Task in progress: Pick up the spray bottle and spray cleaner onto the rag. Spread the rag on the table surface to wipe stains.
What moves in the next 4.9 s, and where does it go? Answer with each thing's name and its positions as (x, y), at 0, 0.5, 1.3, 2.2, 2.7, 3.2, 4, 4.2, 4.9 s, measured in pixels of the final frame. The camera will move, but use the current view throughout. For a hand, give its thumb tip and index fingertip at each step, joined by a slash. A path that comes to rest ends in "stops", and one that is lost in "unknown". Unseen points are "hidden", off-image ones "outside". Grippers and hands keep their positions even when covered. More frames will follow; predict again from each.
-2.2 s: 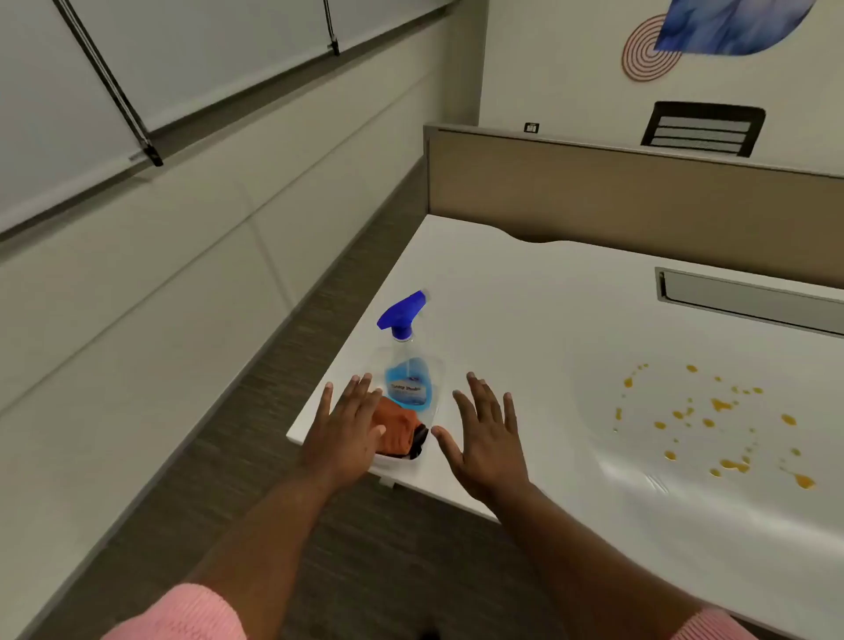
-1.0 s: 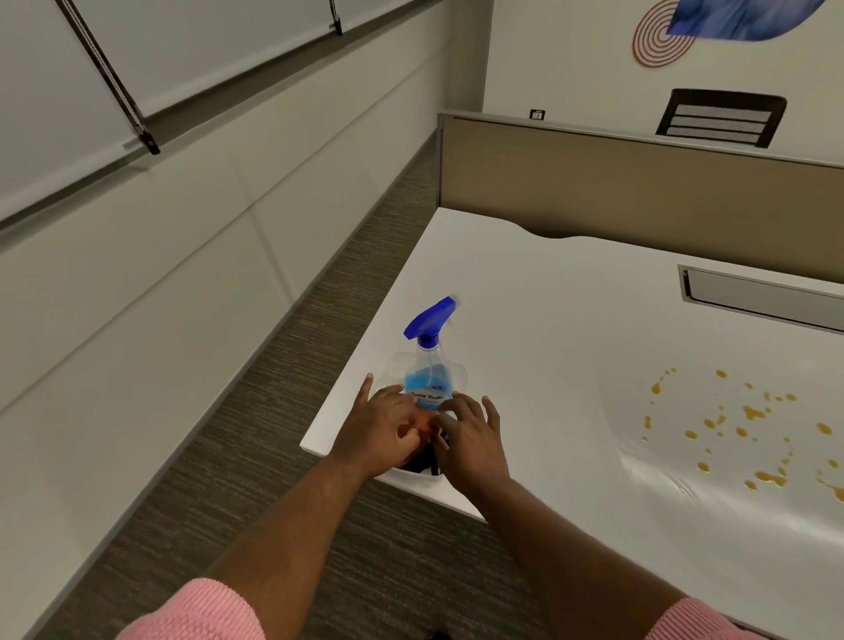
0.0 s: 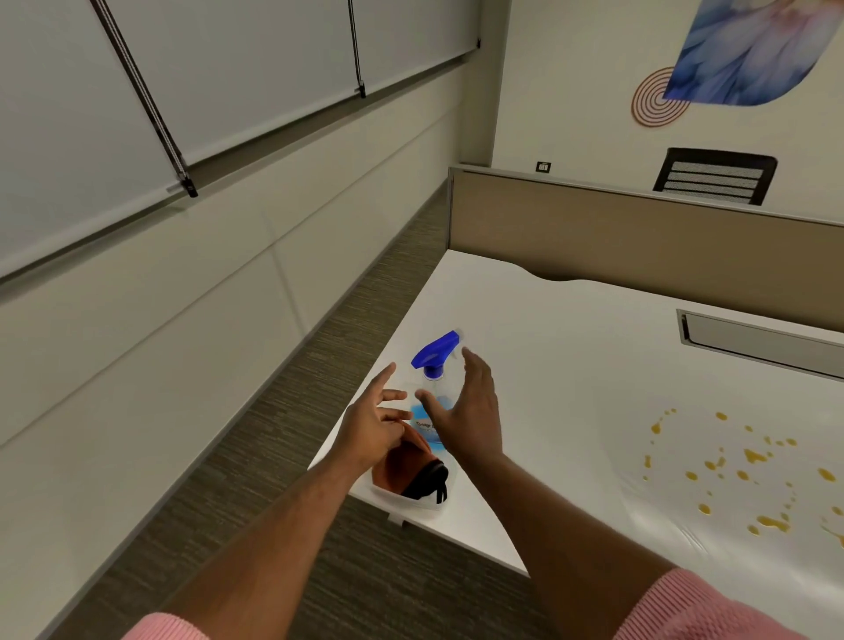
orange rag with black trim: (410, 467) (401, 458) (484, 345) (817, 201) outside (751, 245) (552, 346) (532, 350) (537, 350)
spray bottle with blue nozzle: (433, 393) (429, 403) (565, 309) outside outside (771, 445) (579, 447) (551, 457) (547, 459)
left hand: (404, 428)/(394, 366) (391, 406)/(386, 342) (499, 246)/(504, 159) outside outside (793, 111)/outside (564, 271)/(556, 201) (541, 281)/(535, 218) (558, 279)/(555, 218)
right hand: (416, 391)/(462, 353) (420, 360)/(449, 334) (599, 201)/(598, 216) outside outside (808, 330)/(815, 338) (579, 381)/(620, 373) (545, 390)/(593, 380) (532, 407)/(613, 368)

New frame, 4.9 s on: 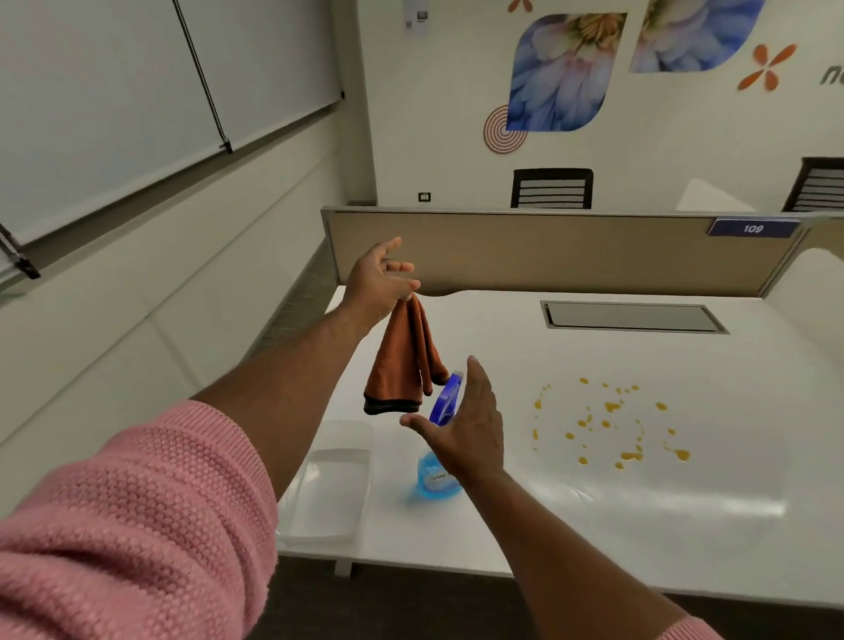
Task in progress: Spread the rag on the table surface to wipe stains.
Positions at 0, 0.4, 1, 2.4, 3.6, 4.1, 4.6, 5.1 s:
orange rag with black trim: (404, 359) (444, 328) (556, 308) (574, 348) (565, 421) (563, 414) (588, 389) (658, 402)
left hand: (408, 294)/(396, 244) (450, 260)/(444, 202) (551, 220)/(552, 155) (527, 316)/(549, 298) (512, 402)/(502, 379) stops
right hand: (406, 410)/(469, 359) (467, 340)/(497, 312) (625, 292)/(622, 294) (610, 329)/(598, 321) (546, 419)/(539, 395) (531, 414)/(531, 388) (561, 384)/(566, 364) (625, 393)/(638, 376)

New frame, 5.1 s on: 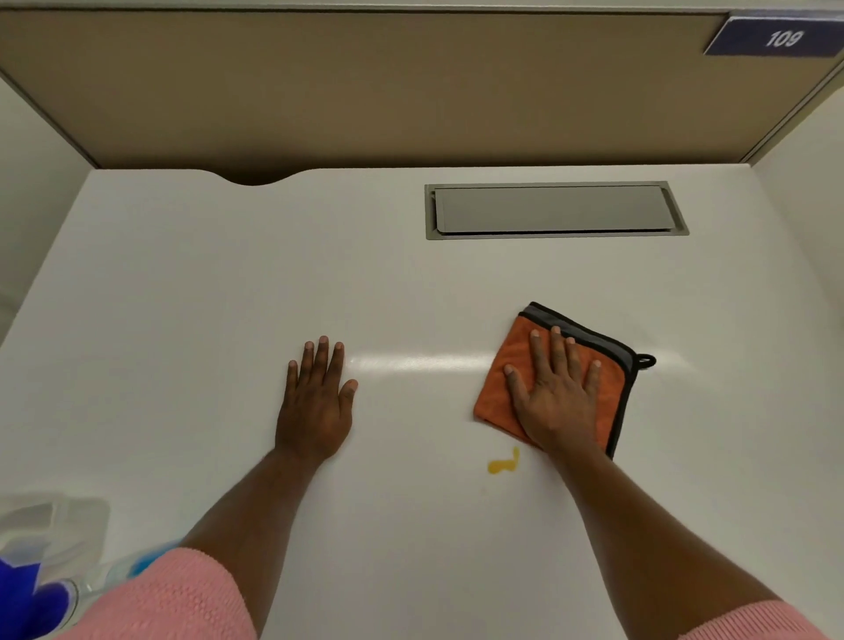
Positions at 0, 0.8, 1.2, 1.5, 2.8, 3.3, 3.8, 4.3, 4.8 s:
orange rag with black trim: (559, 380) (506, 491) (579, 495) (627, 446) (483, 344) (388, 396) (431, 485) (459, 496) (464, 485)
left hand: (347, 384)/(334, 348) (418, 408)/(400, 366) (480, 428)/(466, 381) (475, 408)/(458, 365) (406, 361)/(388, 323) (324, 393)/(302, 361) (357, 445)/(324, 409) (413, 466)/(399, 468) (417, 456)/(399, 425)
right hand: (514, 368)/(541, 332) (449, 494)/(465, 434) (522, 489)/(543, 431) (573, 432)/(598, 386) (431, 345)/(451, 300) (332, 413)/(343, 361) (374, 500)/(385, 435) (505, 475)/(544, 430) (516, 447)/(547, 392)

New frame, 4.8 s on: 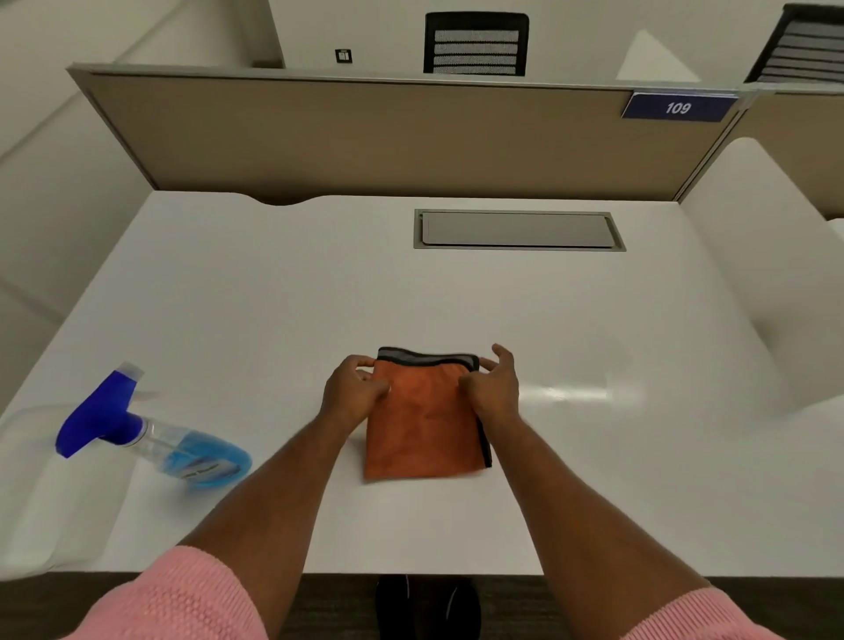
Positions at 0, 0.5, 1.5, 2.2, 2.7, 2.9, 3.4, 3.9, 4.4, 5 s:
orange rag with black trim: (426, 414) (428, 350) (422, 412) (377, 350) (368, 332) (351, 378) (457, 420) (568, 435) (571, 459) (579, 462)
left hand: (390, 388)/(377, 367) (375, 388)/(374, 361) (324, 380)/(303, 353) (314, 339)/(297, 319) (309, 333)/(294, 317) (304, 330)/(290, 317) (384, 374)/(360, 349) (481, 407)/(458, 385) (530, 432)/(507, 419) (538, 438)/(531, 440)
right hand: (466, 383)/(494, 348) (471, 368)/(487, 327) (385, 410)/(395, 370) (335, 348)/(351, 311) (324, 338)/(341, 302) (308, 389)/(321, 343) (414, 419)/(433, 373) (526, 425)/(554, 385) (594, 449)/(636, 424) (622, 479)/(650, 456)

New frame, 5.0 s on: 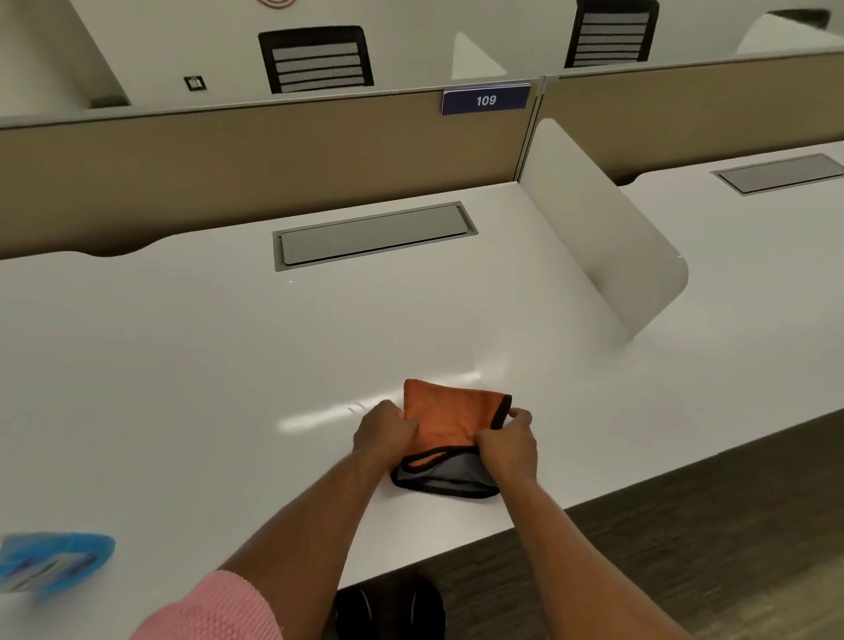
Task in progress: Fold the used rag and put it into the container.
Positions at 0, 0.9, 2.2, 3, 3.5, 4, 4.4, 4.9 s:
orange rag with black trim: (450, 438) (365, 394) (329, 393) (217, 453) outside outside outside outside
left hand: (409, 427)/(399, 431) (296, 384)/(292, 380) (263, 385)/(260, 396) (189, 419)/(194, 428) outside outside outside outside
right hand: (488, 442)/(512, 414) (418, 370)/(403, 349) (374, 345)/(372, 330) (216, 410)/(218, 395) outside/(12, 592) outside outside outside

